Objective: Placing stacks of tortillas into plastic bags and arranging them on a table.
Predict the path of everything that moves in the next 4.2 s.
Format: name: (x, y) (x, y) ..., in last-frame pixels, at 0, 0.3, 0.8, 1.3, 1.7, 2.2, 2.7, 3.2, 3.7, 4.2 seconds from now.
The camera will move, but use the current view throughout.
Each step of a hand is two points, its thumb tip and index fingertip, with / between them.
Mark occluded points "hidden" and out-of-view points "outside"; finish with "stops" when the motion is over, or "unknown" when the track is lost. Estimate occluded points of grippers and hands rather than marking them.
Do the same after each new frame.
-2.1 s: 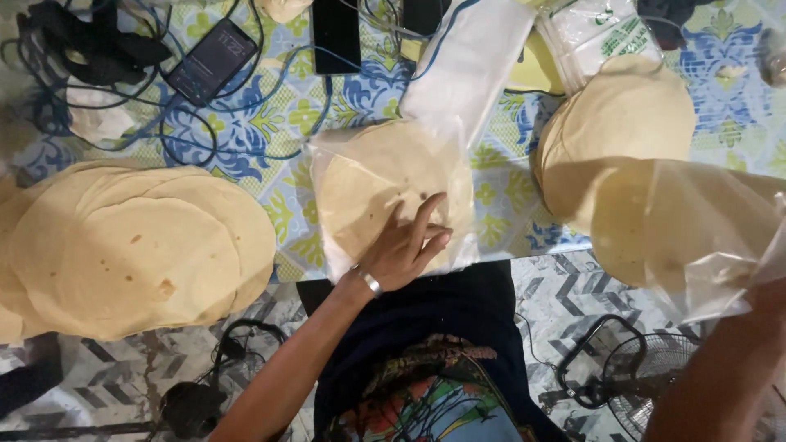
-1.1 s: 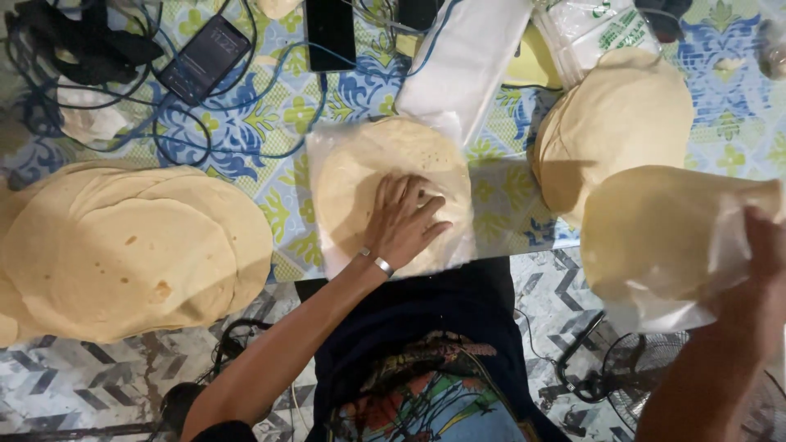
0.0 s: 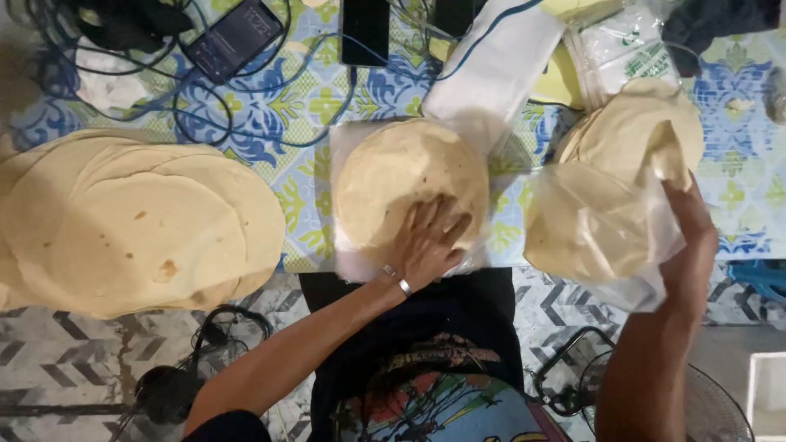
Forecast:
round tortilla: (598, 219) (516, 208) (411, 199) (416, 201) (410, 197) stops
clear plastic sheet: (610, 239) (537, 269) (445, 234) (455, 234) (485, 240) (438, 223) (389, 228) (437, 222) (394, 202) (375, 166)
left hand: (461, 258)/(465, 216) (460, 272)/(461, 234) (429, 294)/(430, 277) (409, 225)/(409, 194) (478, 256)/(443, 172) (393, 210)/(397, 211) (343, 195)/(343, 186) unknown
right hand: (671, 190)/(657, 161) (577, 198)/(564, 182) (476, 176)/(472, 165) (485, 182)/(490, 163) (520, 210)/(510, 214) (534, 220)/(530, 209) (463, 267)/(471, 230) (438, 246)/(467, 207) (468, 196)/(459, 190) (456, 194)/(456, 161)

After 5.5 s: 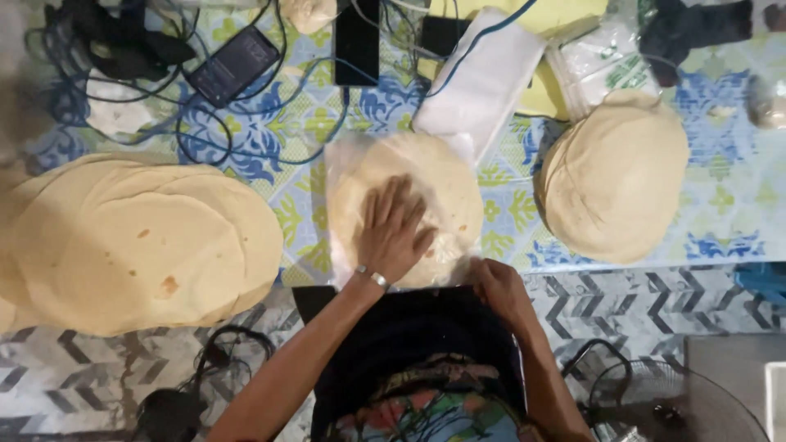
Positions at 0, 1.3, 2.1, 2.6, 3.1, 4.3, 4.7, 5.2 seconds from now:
clear plastic sheet: (403, 215) (428, 213) (428, 213) (428, 213) (428, 213) hidden hidden hidden
round tortilla: (617, 178) (617, 178) (637, 174) (642, 161) outside (421, 213) stops
left hand: (439, 232)/(431, 193) (428, 243)/(401, 194) (473, 280)/(479, 262) (469, 285)/(478, 264) (472, 281)/(480, 262) (362, 242)/(346, 233) (351, 229)/(342, 226) (352, 220)/(341, 212)
right hand: (479, 259)/(481, 278) (446, 222)/(469, 177) (602, 164)/(610, 164) (679, 161)/(695, 166) (747, 256)/(753, 251) (478, 227)/(469, 211) (478, 217)/(475, 208) (480, 221)/(487, 217)

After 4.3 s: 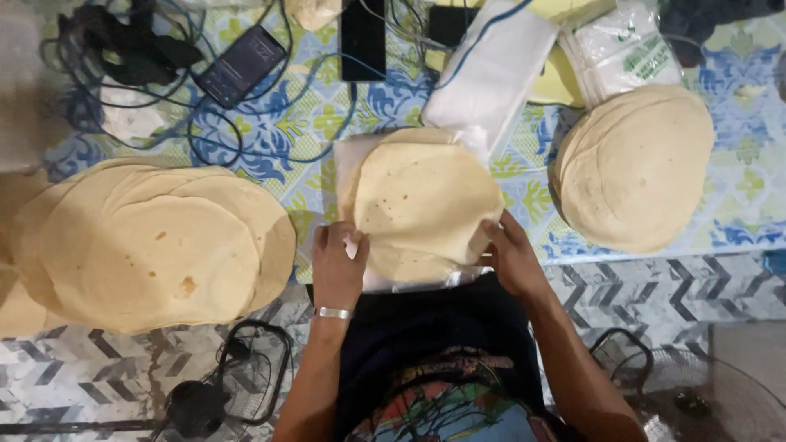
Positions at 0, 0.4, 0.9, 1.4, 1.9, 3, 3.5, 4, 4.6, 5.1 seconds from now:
round tortilla: (426, 209) (424, 208) (423, 210) (453, 195) stops
clear plastic sheet: hidden hidden hidden hidden hidden hidden hidden (498, 209) (508, 313) (452, 241)
clear plastic sheet: hidden hidden hidden hidden hidden hidden hidden hidden (596, 309) (554, 269)
left hand: (366, 238)/(350, 229) (355, 225)/(346, 222) (356, 216)/(344, 208) (426, 211)/(410, 170) (427, 210)/(411, 166) (435, 231)/(435, 219) unknown
right hand: (484, 223)/(475, 207) (484, 213)/(481, 203) (486, 216)/(493, 213) (483, 194)/(489, 188) (456, 169)/(460, 148) unknown

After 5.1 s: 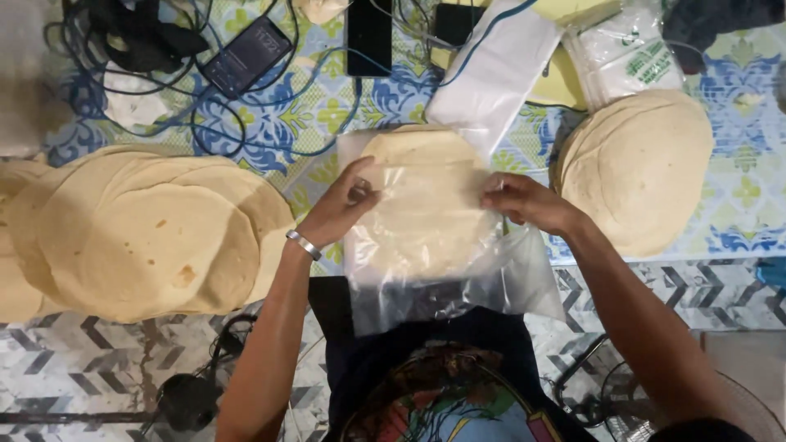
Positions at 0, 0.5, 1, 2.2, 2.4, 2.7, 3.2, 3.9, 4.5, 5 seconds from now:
clear plastic sheet: (424, 239) (411, 210) (421, 206) (415, 194) stops
clear plastic sheet: (526, 270) (511, 247) (565, 289) (594, 270) (580, 270) (584, 264) (585, 275) (673, 205) (602, 339) (558, 329)
round tortilla: (636, 172) (636, 172) (636, 172) (636, 172) (616, 173) (614, 170) (625, 178) (707, 132) (580, 255) (585, 269)
left hand: (377, 200)/(374, 168) (345, 167)/(323, 142) (426, 222)/(420, 187) (474, 269)/(484, 255) (461, 266)/(472, 256) (442, 259)/(453, 247) (429, 258)/(442, 250) (411, 254)/(421, 241) (482, 264)/(487, 230) (478, 297)/(485, 269)
right hand: (486, 203)/(487, 202) (478, 156)/(479, 164) (548, 231)/(559, 234) (617, 224)/(624, 212) (600, 223)/(608, 207) (623, 195)/(633, 191) (594, 216)/(603, 201) outside (707, 243)/(679, 223) (626, 233)/(598, 218)

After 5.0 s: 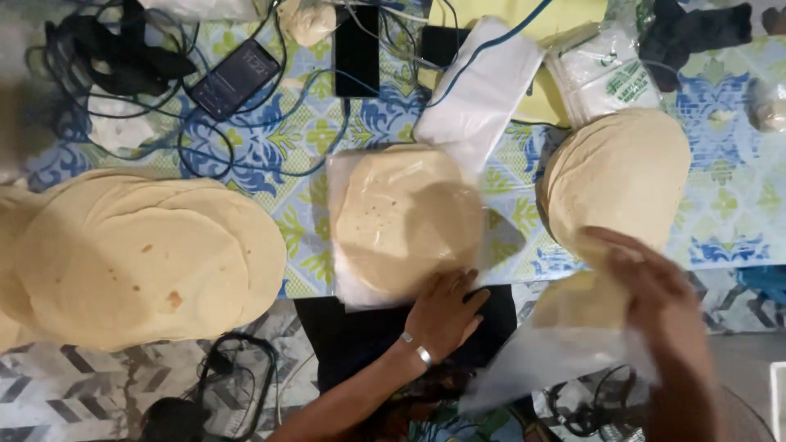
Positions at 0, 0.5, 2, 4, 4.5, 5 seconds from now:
clear plastic sheet: (559, 356) (450, 259) (455, 318) hidden hidden (404, 264)
round tortilla: (583, 292) (411, 234) (414, 221) hidden hidden (374, 219)
left hand: (480, 322)/(486, 293) (457, 341)/(461, 321) (345, 219)/(340, 198) unknown
right hand: (620, 259)/(592, 243) (467, 212)/(463, 196) (514, 262)/(509, 262) (529, 301)/(526, 282) unknown

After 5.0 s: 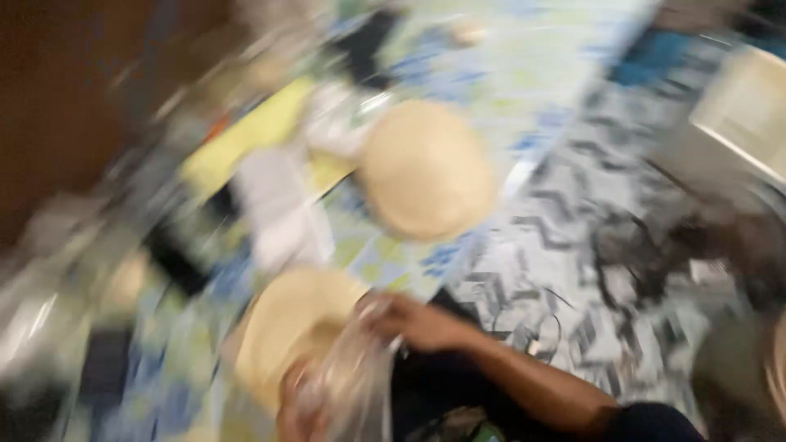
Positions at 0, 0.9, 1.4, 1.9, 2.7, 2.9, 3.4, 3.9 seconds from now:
clear plastic sheet: (350, 381) (300, 401) (320, 407) (318, 410) (307, 386) (295, 393) (303, 379) (314, 368)
left hand: (340, 422)/(333, 384) (271, 389)/(277, 376) (282, 387)/(282, 374) (300, 383)/(290, 369) (248, 392)/(231, 393) (252, 402)/(233, 400) (325, 351)/(280, 337) (306, 357)/(264, 348)
right hand: (374, 324)/(361, 315) (309, 397)/(260, 372) (314, 383)/(287, 385) (302, 401)/(256, 403) (399, 356)/(377, 360) (381, 345)/(354, 351) (328, 367)/(299, 328) (342, 360)/(318, 316)

